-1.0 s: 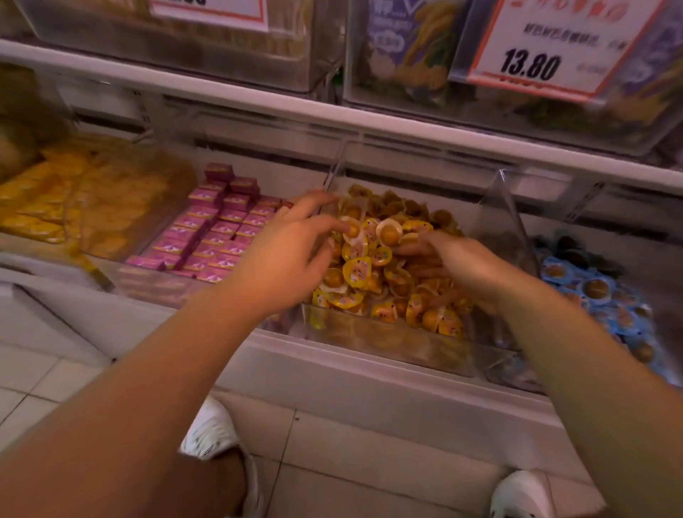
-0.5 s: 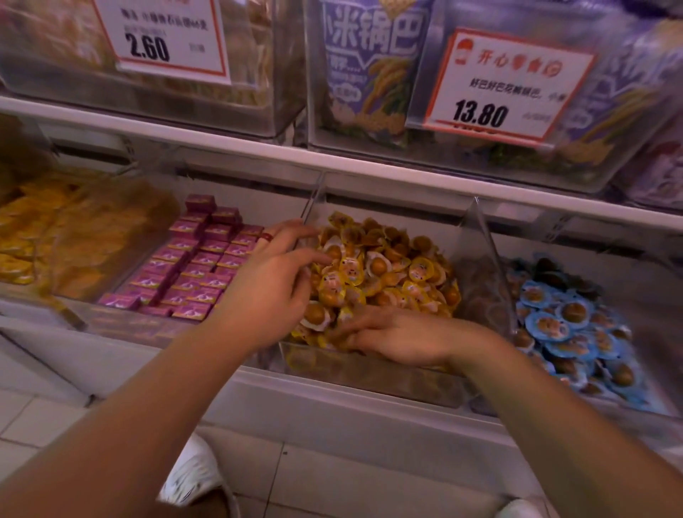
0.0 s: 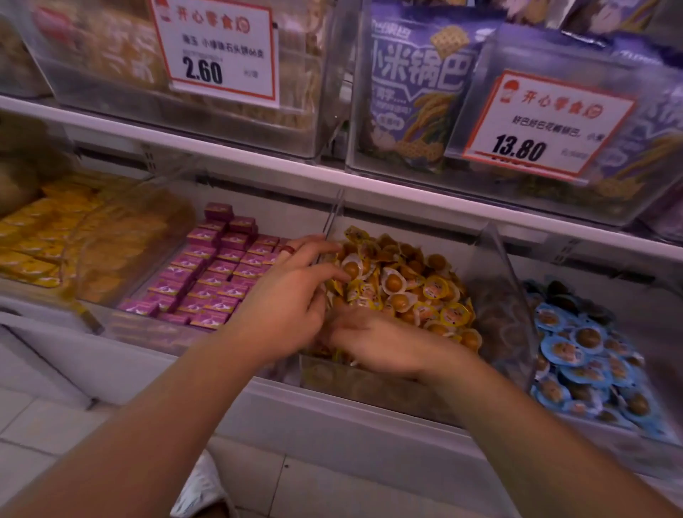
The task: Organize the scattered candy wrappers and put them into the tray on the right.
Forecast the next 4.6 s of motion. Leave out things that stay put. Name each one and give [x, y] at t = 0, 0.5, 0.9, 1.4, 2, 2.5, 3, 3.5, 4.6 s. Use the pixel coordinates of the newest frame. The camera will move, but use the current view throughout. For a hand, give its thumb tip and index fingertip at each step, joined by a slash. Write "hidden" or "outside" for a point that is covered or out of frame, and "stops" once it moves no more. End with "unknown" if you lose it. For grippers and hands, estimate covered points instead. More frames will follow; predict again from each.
pile of yellow wrapped candies: [395, 299] [391, 315] [395, 304] [384, 320] [394, 315] [412, 314] [398, 325] [398, 327] [391, 315]
left hand: [316, 291]/[347, 280] [322, 286]/[349, 278] [319, 291]/[349, 281] [321, 289]/[350, 278] [320, 292]/[350, 279] [410, 310]/[420, 282] [391, 256]/[360, 260] [399, 233]/[412, 266] [319, 288]/[343, 257]
right hand: [326, 337]/[314, 351] [403, 316]/[433, 339] [361, 334]/[348, 352] [386, 288]/[405, 275] [404, 294]/[388, 289] [429, 267]/[431, 290] [460, 279]/[436, 295] [454, 240]/[414, 256] [376, 320]/[359, 321]

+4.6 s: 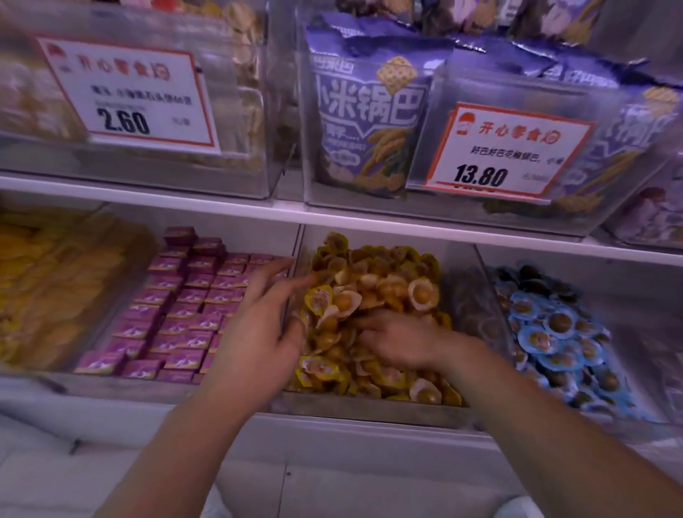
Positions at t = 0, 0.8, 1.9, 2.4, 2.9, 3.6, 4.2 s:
right hand: [357, 334]/[340, 335] [407, 361]/[380, 359] [383, 258]/[382, 261] [351, 344]/[340, 309] [399, 253]/[397, 254] [325, 346]/[309, 304] [371, 269]/[374, 246]

